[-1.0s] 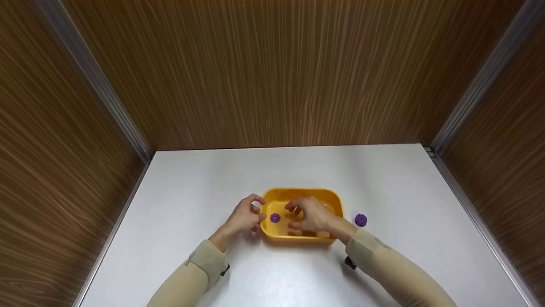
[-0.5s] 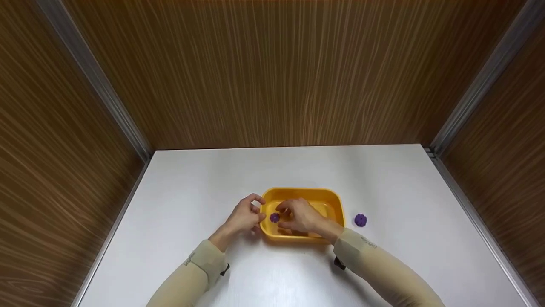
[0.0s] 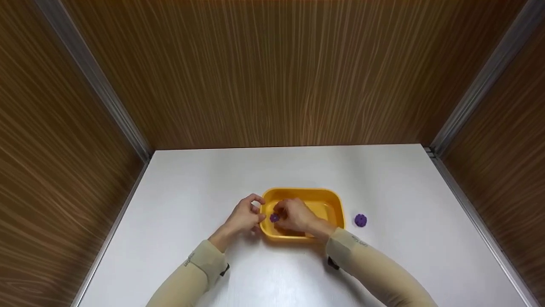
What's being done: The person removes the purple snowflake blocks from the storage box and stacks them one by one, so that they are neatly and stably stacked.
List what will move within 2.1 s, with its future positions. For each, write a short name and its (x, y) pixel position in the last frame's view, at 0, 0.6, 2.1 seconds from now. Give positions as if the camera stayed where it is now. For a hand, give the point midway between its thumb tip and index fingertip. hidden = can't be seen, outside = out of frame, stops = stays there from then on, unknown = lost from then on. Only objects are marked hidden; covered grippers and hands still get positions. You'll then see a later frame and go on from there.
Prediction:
purple snowflake block: (274, 217) (276, 219) (291, 219)
right hand: (279, 216) (277, 219) (294, 220)

